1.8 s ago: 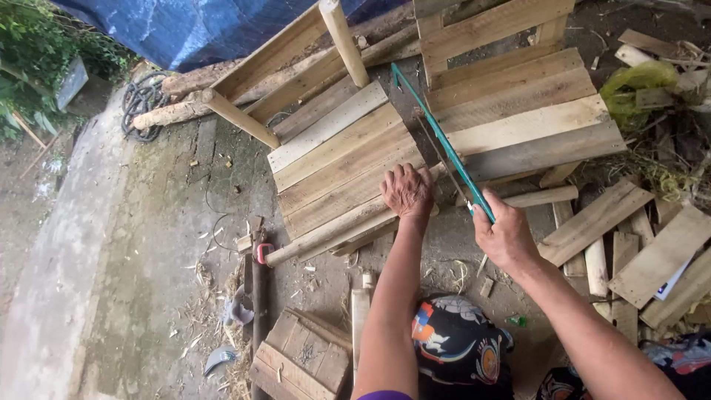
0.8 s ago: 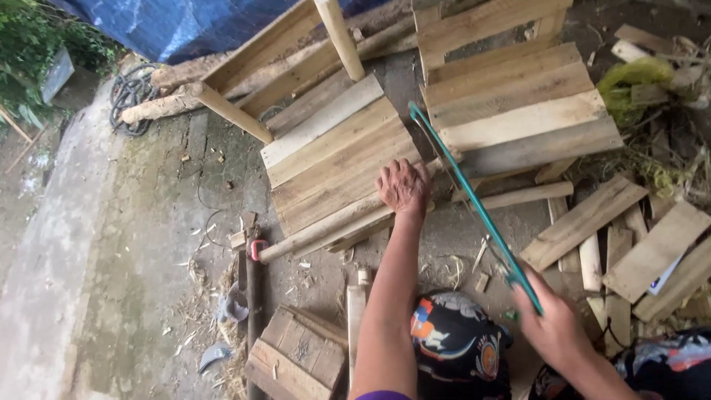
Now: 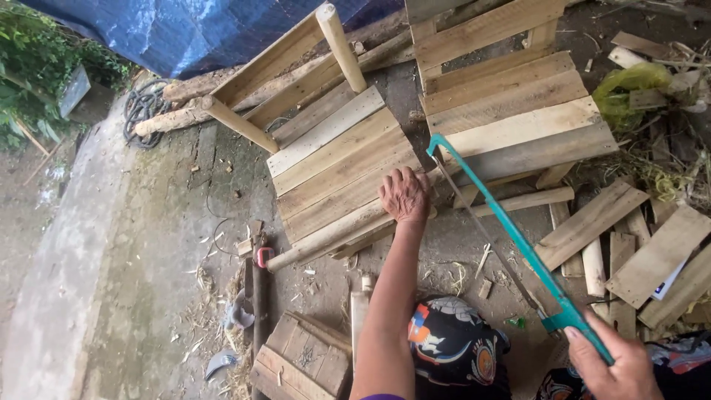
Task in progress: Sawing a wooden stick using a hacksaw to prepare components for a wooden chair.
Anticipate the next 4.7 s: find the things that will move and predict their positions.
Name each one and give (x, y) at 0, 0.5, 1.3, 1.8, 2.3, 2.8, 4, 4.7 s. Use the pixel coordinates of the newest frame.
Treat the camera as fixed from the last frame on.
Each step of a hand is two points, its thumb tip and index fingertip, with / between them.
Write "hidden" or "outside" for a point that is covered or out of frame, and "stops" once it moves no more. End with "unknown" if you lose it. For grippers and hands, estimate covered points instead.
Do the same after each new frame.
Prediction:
teal hacksaw: (518, 240) (513, 241) (513, 251) (518, 237) (508, 240) (498, 227) (496, 220) (490, 219)
left hand: (418, 175)/(409, 176) (429, 182)/(419, 180) (424, 191)/(422, 174) (422, 194)/(424, 176) (427, 190)/(424, 181) (428, 197)/(422, 182) (421, 188)/(421, 176) (426, 170)/(419, 175)
right hand: (573, 344)/(572, 310) (560, 342)/(558, 308) (555, 341)/(558, 306) (560, 337)/(565, 305) (549, 329)/(553, 295) (537, 311)/(538, 279) (531, 304)/(534, 273) (525, 305)/(526, 271)

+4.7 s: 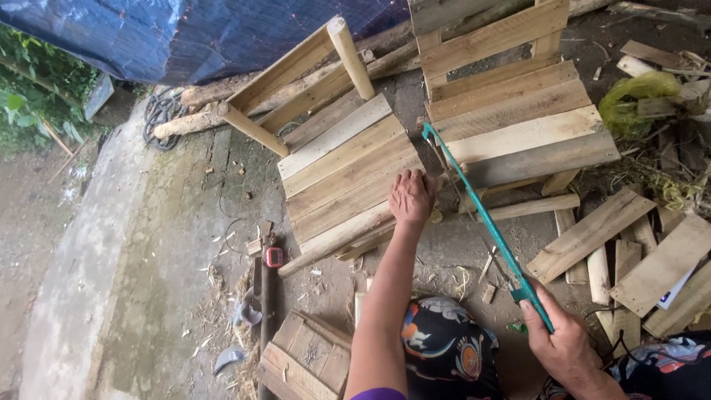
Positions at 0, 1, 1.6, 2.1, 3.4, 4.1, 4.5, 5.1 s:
teal hacksaw: (490, 224) (483, 196) (490, 210) (452, 163) (512, 238) (506, 222) (487, 209) (479, 208)
right hand: (524, 311)/(525, 276) (516, 276)/(517, 241) (528, 292)/(529, 251) (481, 227)/(478, 198) (560, 336)/(558, 295) (548, 309)/(549, 266) (521, 285)/(524, 249) (515, 285)/(518, 248)

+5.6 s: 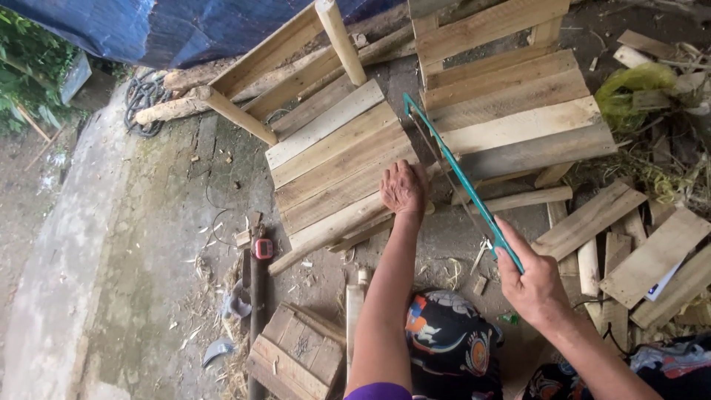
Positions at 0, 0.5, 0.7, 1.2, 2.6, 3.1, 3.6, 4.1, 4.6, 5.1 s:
teal hacksaw: (467, 184) (483, 197) (486, 196) (482, 188) (494, 218) (495, 205) (488, 195) (486, 182) (498, 186) (482, 206)
round wooden stick: (358, 218) (361, 218) (367, 214) (363, 205) (364, 207) (366, 206) (363, 209) (359, 211) (364, 206) (366, 215)
left hand: (414, 168)/(409, 173) (422, 188)/(404, 183) (397, 207)/(385, 191) (392, 196)/(382, 184) (423, 164)/(414, 166) (423, 163)/(415, 165) (422, 164)/(414, 168) (418, 162)/(410, 170) (433, 170)/(420, 168) (417, 182)/(415, 167)
right hand: (503, 249)/(497, 216) (521, 274)/(525, 240) (522, 273)/(528, 241) (514, 263)/(518, 233) (535, 304)/(538, 266) (539, 291)/(540, 253) (529, 273)/(530, 238) (522, 255)/(518, 221) (530, 266)/(535, 229) (519, 287)/(523, 255)

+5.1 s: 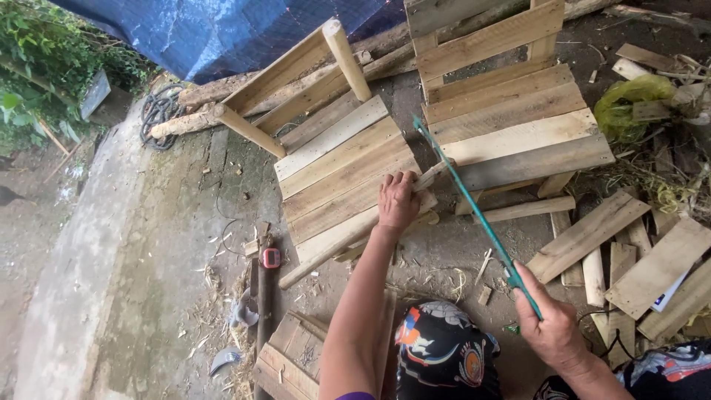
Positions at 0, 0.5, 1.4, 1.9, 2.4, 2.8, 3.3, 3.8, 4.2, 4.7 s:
teal hacksaw: (479, 216) (478, 208) (487, 211) (482, 216) (487, 228) (460, 204) (482, 234) (502, 218) (450, 186) (481, 237)
round wooden stick: (367, 224) (366, 227) (367, 215) (367, 211) (367, 209) (365, 211) (366, 210) (361, 215) (366, 209) (366, 208)
left hand: (417, 192)/(415, 177) (433, 199)/(423, 186) (428, 173)/(421, 178) (424, 175)/(418, 182) stops
right hand: (517, 296)/(520, 265) (514, 285)/(517, 251) (525, 292)/(527, 258) (523, 296)/(524, 261) (531, 313)/(533, 274) (504, 273)/(496, 242) (530, 326)/(528, 284) (547, 301)/(548, 259) (492, 251)/(480, 222) (529, 329)/(530, 285)

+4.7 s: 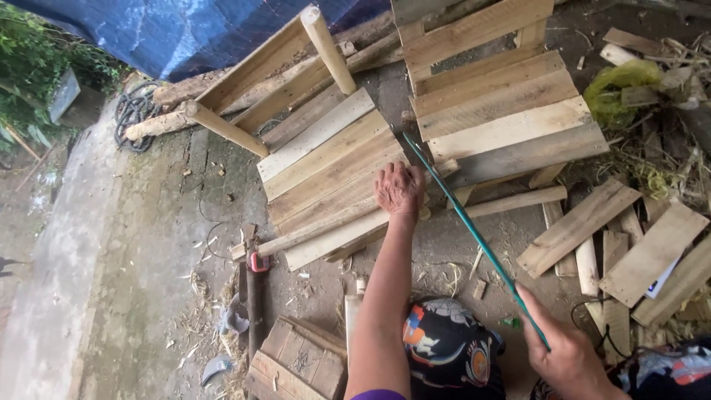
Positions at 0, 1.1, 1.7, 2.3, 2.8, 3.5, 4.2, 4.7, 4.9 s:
teal hacksaw: (475, 234) (496, 231) (506, 229) (509, 225) (501, 223) (491, 222) (482, 219) (479, 228) (470, 214)
left hand: (411, 170)/(406, 172) (427, 181)/(414, 182) (428, 186)/(419, 176) (426, 186)/(419, 172) (427, 183)/(416, 175) (423, 186)/(414, 176) (428, 184)/(416, 176) (427, 186)/(418, 176) (422, 188)/(417, 178)
right hand: (528, 325)/(528, 282) (536, 317)/(536, 290) (543, 306)/(532, 295) (549, 309)/(551, 278) (535, 305)/(535, 275) (534, 308)/(532, 279) (526, 302)/(525, 273) (526, 307)/(523, 275) (508, 284)/(503, 258)

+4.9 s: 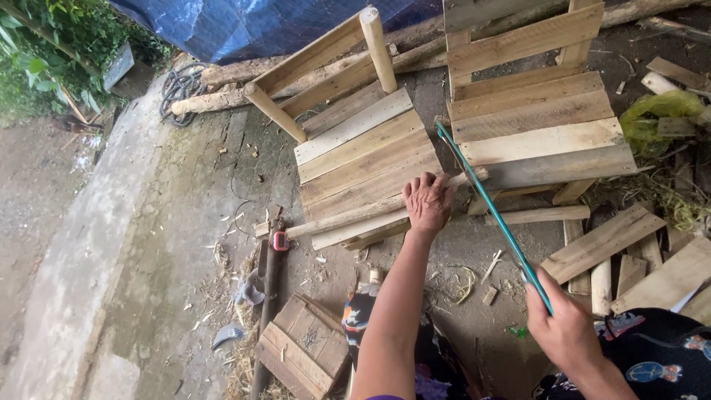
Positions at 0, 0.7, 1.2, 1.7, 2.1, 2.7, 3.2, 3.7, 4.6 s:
teal hacksaw: (498, 218) (506, 238) (488, 210) (464, 155) (517, 249) (500, 224) (518, 241) (510, 254) (536, 243)
left hand: (452, 189)/(448, 178) (451, 189)/(446, 176) (449, 188)/(444, 173) (449, 188)/(446, 177) (453, 187)/(446, 179) (449, 187)/(446, 174) (447, 186)/(442, 170) (431, 176)/(428, 182) (458, 184)/(443, 181)
right hand: (529, 290)/(527, 264) (545, 325)/(544, 295) (520, 291)/(518, 264) (491, 212)/(489, 205) (544, 334)/(551, 313) (532, 308)/(528, 279) (563, 331)/(562, 296) (557, 348)/(559, 319) (587, 338)/(582, 312)

